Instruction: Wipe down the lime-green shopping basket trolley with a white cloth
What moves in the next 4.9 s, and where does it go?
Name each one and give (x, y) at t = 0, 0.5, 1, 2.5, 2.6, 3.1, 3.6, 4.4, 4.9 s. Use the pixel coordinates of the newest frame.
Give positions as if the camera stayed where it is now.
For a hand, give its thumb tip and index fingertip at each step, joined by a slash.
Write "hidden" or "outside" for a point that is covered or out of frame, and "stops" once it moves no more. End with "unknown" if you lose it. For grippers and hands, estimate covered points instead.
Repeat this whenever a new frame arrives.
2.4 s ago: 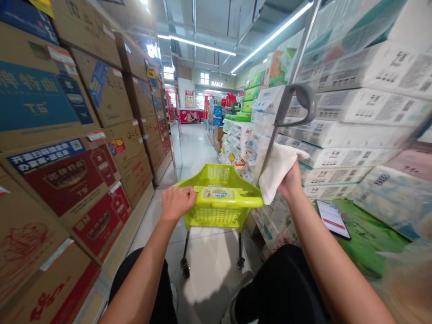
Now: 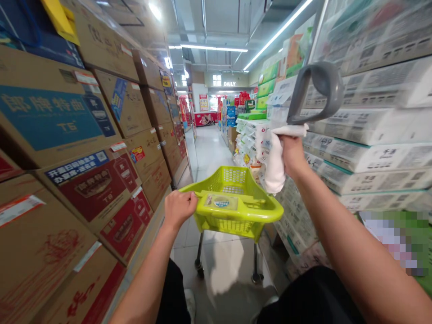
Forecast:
lime-green shopping basket trolley: (229, 204) (221, 206) (214, 229) (237, 223) (238, 224) (238, 223) (234, 220) (230, 212) (234, 210)
white cloth: (277, 158) (251, 191) (246, 203) (258, 191) (256, 189) (232, 249) (269, 235) (267, 220) (251, 221)
left hand: (193, 194)/(190, 202) (193, 194)/(194, 187) (214, 229)/(212, 228) (196, 198)/(173, 182) (193, 197)/(170, 182) (198, 202)/(193, 212) (188, 203)/(185, 210) (188, 195)/(185, 200) (196, 194)/(193, 196)
right hand: (278, 133)/(275, 128) (249, 184)/(246, 182) (267, 185)/(258, 183) (265, 168)/(265, 175) (257, 169)/(256, 177) (233, 237)/(227, 226) (274, 221)/(278, 228) (265, 210)/(266, 215) (254, 211)/(256, 215)

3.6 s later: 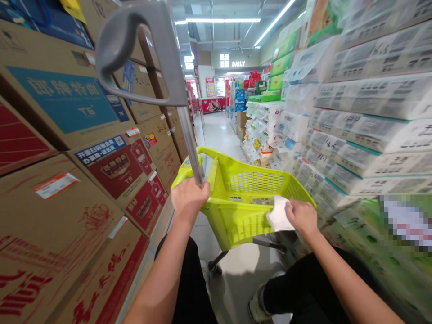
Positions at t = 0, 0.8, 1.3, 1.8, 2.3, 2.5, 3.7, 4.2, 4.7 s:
lime-green shopping basket trolley: (246, 198) (243, 191) (247, 190) (251, 187) (245, 192) (244, 193) (243, 192) (227, 194) (231, 191)
white cloth: (279, 214) (278, 201) (262, 201) (239, 195) (275, 202) (230, 199) (288, 200) (276, 208) (238, 201)
left hand: (203, 181)/(199, 188) (202, 174)/(198, 179) (210, 174)/(206, 176) (219, 171)/(213, 174) (206, 172)/(200, 174) (205, 172)/(199, 175) (213, 172)/(207, 173) (188, 174)/(182, 176) (194, 173)/(189, 175)
right hand: (286, 202)/(289, 208) (276, 192)/(277, 197) (265, 193)/(266, 196) (230, 183)/(229, 185) (263, 191)/(264, 195) (223, 191)/(223, 191) (278, 190)/(278, 195) (276, 198)/(276, 202) (235, 194)/(236, 197)

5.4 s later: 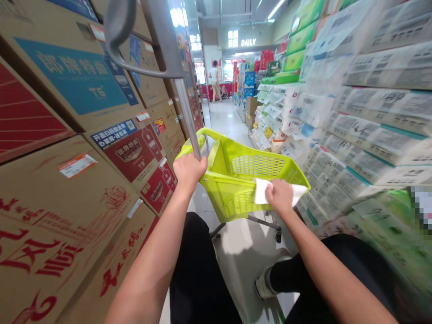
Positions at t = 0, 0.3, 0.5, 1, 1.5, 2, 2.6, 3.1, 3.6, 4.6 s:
lime-green shopping basket trolley: (244, 178) (246, 177) (248, 175) (243, 176) (241, 174) (245, 177) (264, 184) (265, 179) (253, 177) (247, 175)
white cloth: (275, 193) (275, 189) (239, 184) (262, 189) (287, 188) (271, 191) (238, 189) (281, 195) (287, 199) (292, 193)
left hand: (202, 157)/(195, 160) (208, 157)/(202, 161) (207, 157)/(201, 160) (203, 156)/(196, 161) (200, 154)/(193, 158) (201, 154)/(195, 159) (214, 155)/(209, 158) (219, 154)/(214, 157) (207, 153)/(202, 157) (204, 153)/(199, 157)
right hand: (271, 185)/(272, 189) (260, 178)/(258, 182) (226, 181)/(229, 176) (242, 181)/(247, 182) (278, 183)/(282, 187) (269, 189)/(272, 189) (233, 188)/(238, 182) (264, 185)/(268, 189) (284, 192)/(286, 196) (282, 182)/(282, 189)

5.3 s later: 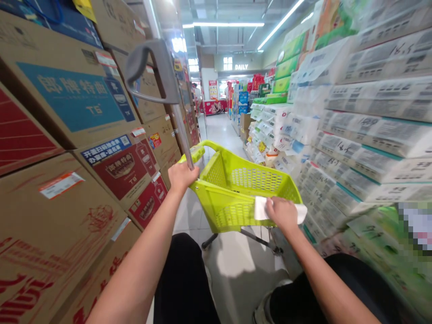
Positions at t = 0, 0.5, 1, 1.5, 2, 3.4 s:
lime-green shopping basket trolley: (241, 190) (242, 194) (243, 197) (240, 196) (237, 197) (241, 199)
white cloth: (275, 210) (252, 226) (234, 245) (224, 236) (234, 251) (225, 255)
right hand: (268, 199)/(272, 206) (251, 233)/(250, 213) (244, 252)/(256, 247) (221, 249)/(232, 248) (240, 252)/(250, 248) (222, 256)/(228, 258)

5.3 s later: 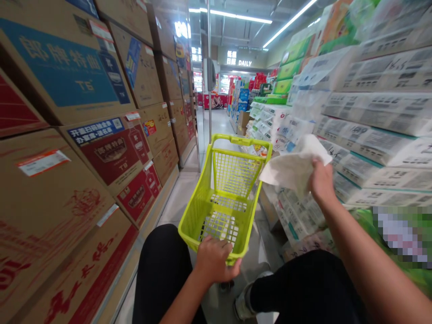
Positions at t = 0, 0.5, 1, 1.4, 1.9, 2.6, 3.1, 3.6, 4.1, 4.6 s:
lime-green shopping basket trolley: (224, 196) (222, 186) (219, 186) (216, 186) (216, 186) (221, 190) (220, 189) (226, 185) (227, 186) (225, 189)
white cloth: (294, 168) (232, 204) (242, 191) (233, 214) (240, 196) (256, 177) (244, 209) (251, 187) (256, 171) (249, 200)
left hand: (237, 261)/(229, 256) (207, 222)/(205, 229) (211, 221)/(207, 227) (210, 223)/(207, 232) (222, 233)/(206, 233) (235, 241)/(219, 243) (237, 239)/(222, 241) (250, 228)/(235, 231) (252, 232)/(238, 233) (248, 233)/(238, 233)
right hand: (304, 161)/(298, 161) (234, 237)/(221, 224) (235, 190)/(238, 192) (229, 207)/(232, 210) (232, 194)/(235, 199) (247, 174)/(250, 178) (242, 204)/(243, 207) unknown

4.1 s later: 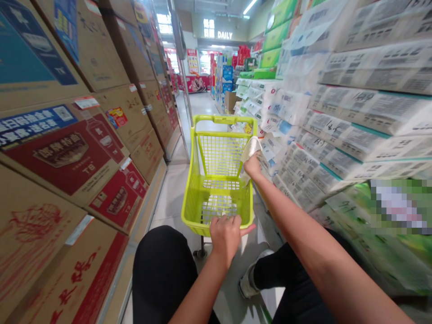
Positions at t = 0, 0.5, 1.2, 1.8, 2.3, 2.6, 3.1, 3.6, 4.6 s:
lime-green shopping basket trolley: (220, 177) (218, 181) (216, 183) (224, 185) (223, 180) (218, 182) (218, 179) (220, 181) (215, 187)
white cloth: (250, 157) (246, 190) (244, 149) (252, 192) (250, 181) (246, 155) (245, 163) (247, 191) (242, 157)
left hand: (253, 225)/(238, 228) (250, 226)/(238, 229) (253, 235)/(238, 240) (266, 236)/(250, 236) (257, 225)/(246, 226) (252, 231)/(242, 234) (255, 230)/(243, 228) (254, 227)/(246, 224) (255, 239)/(243, 240)
right hand: (247, 162)/(251, 157) (245, 199)/(245, 183) (246, 148)/(251, 146) (254, 192)/(251, 182) (251, 181)/(248, 172) (246, 157)/(250, 151) (247, 166)/(249, 161) (251, 198)/(253, 186) (243, 158)/(248, 143)

